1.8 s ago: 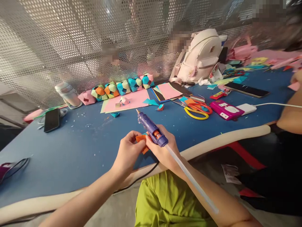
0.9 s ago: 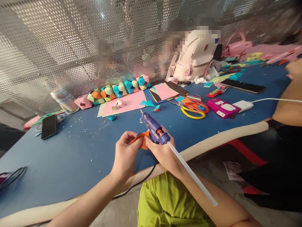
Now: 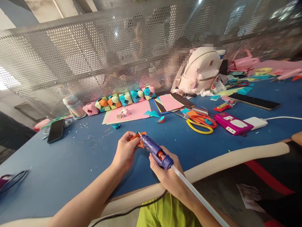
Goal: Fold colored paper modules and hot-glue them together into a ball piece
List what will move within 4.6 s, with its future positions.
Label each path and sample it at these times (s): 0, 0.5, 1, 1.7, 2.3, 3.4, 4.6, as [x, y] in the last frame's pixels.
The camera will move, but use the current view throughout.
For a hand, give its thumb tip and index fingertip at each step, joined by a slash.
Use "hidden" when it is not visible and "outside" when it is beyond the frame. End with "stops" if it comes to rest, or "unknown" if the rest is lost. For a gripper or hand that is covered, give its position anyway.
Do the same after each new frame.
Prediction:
purple hot glue gun: [156, 150] [154, 151] [154, 153] [154, 153] [154, 153] [149, 152] [149, 152]
orange and teal folded paper piece: [139, 139] [138, 142] [137, 143] [136, 143] [136, 144] [135, 206] [185, 217]
left hand: [143, 138]/[137, 138] [143, 140]/[136, 140] [140, 140]/[135, 140] [140, 141]/[135, 141] [139, 142]/[134, 142] [137, 194]/[128, 195] [176, 204]/[176, 208]
right hand: [151, 157]/[155, 162] [151, 157]/[155, 164] [150, 157]/[156, 165] [151, 157]/[157, 166] [151, 158]/[158, 166] [158, 166]/[159, 158] [186, 205]/[189, 211]

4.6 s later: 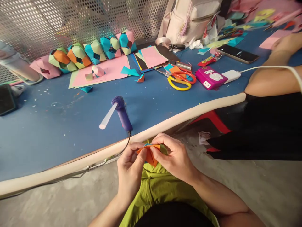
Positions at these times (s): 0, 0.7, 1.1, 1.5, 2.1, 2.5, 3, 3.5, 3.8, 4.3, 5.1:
purple hot glue gun: [121, 111] [121, 111] [121, 111] [121, 111] [121, 111] [121, 111] [121, 111] [121, 111] [121, 111] [118, 110] [124, 146]
orange and teal folded paper piece: [151, 154] [153, 154] [154, 157] [154, 156] [151, 157] [149, 155] [147, 148] [142, 150] [134, 154] [104, 141] [102, 135]
left hand: [145, 148]/[145, 151] [148, 147]/[148, 152] [150, 149]/[150, 155] [150, 148]/[150, 154] [146, 149]/[148, 153] [146, 151]/[147, 152] [145, 149]/[141, 151] [142, 148]/[138, 149] [133, 150]/[134, 150] [102, 139]/[101, 137] [102, 134]/[96, 134]
right hand: [152, 147]/[154, 151] [156, 146]/[156, 150] [158, 149]/[158, 154] [157, 149]/[156, 150] [153, 149]/[152, 151] [152, 147]/[151, 155] [151, 145]/[149, 152] [148, 145]/[147, 152] [140, 148]/[139, 155] [111, 120]/[121, 115] [121, 153]/[123, 151]

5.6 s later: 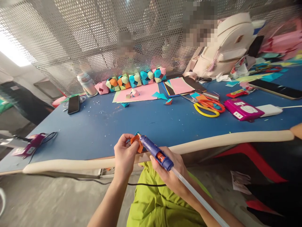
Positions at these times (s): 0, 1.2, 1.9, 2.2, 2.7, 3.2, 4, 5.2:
purple hot glue gun: [155, 152] [155, 153] [141, 108] [139, 141] [136, 152] [136, 152] [142, 147] [142, 116]
orange and teal folded paper piece: [137, 143] [137, 145] [119, 145] [114, 144] [118, 146] [119, 146] [122, 147] [139, 152]
left hand: [138, 141]/[134, 140] [139, 142]/[134, 142] [123, 142]/[116, 143] [117, 142]/[110, 143] [120, 144]/[115, 144] [121, 144]/[117, 144] [122, 144]/[118, 144] [141, 148]/[135, 150]
right hand: [153, 157]/[154, 159] [153, 158]/[155, 160] [137, 113]/[140, 120] [135, 147]/[140, 149] [137, 157]/[140, 160] [136, 157]/[141, 161] [140, 152]/[147, 157] [148, 134]/[150, 135]

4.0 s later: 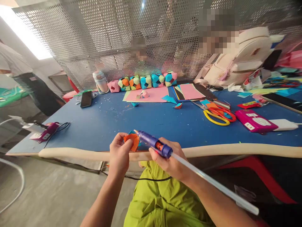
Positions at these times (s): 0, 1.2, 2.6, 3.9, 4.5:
purple hot glue gun: [154, 144] [152, 115] stops
orange and teal folded paper piece: [133, 142] [150, 149] [167, 153] [173, 147] [172, 148]
left hand: [133, 139]/[128, 139] [152, 145]/[146, 146] [163, 145]/[163, 149] [167, 147]/[168, 149] [169, 146]/[166, 152]
right hand: [152, 148]/[158, 154] [160, 133]/[160, 134] [176, 148]/[173, 154] [175, 147]/[173, 146] [179, 144]/[176, 142]

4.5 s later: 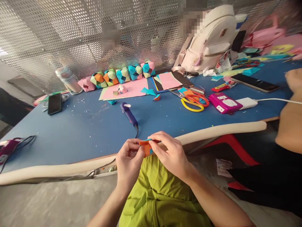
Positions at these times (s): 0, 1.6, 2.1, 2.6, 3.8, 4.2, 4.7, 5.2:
purple hot glue gun: [128, 113] [119, 104] [141, 89] [151, 126] [150, 154] stops
orange and teal folded paper piece: [146, 147] [123, 170] [127, 127] hidden [131, 140] [131, 140] stops
left hand: [144, 146]/[141, 152] [120, 164]/[120, 166] [129, 120]/[125, 121] unknown
right hand: [152, 142]/[148, 141] [116, 114]/[117, 114] [139, 106]/[135, 97] [146, 136]/[145, 131] [148, 158]/[146, 161] [147, 158]/[146, 160] [148, 159]/[148, 163] [148, 160]/[147, 163]

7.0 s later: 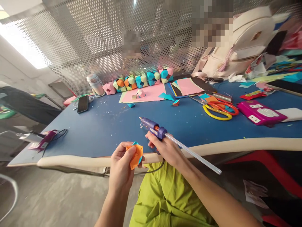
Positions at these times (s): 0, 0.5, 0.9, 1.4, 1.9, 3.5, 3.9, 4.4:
purple hot glue gun: [153, 128] [153, 152] [151, 161] [154, 159] [157, 155] hidden [138, 117] [144, 124]
orange and teal folded paper piece: [135, 155] [130, 152] [131, 153] [133, 151] [136, 150] [128, 154] [130, 163] [148, 162]
left hand: [136, 145]/[133, 149] [126, 146]/[125, 147] [129, 147]/[129, 150] [133, 146]/[133, 148] [134, 144]/[134, 146] [125, 146]/[124, 148] [128, 153]/[125, 155] [143, 154]/[144, 156]
right hand: [148, 132]/[148, 138] [149, 156]/[153, 162] [149, 167]/[150, 168] [152, 164]/[153, 168] [154, 160]/[160, 168] unknown

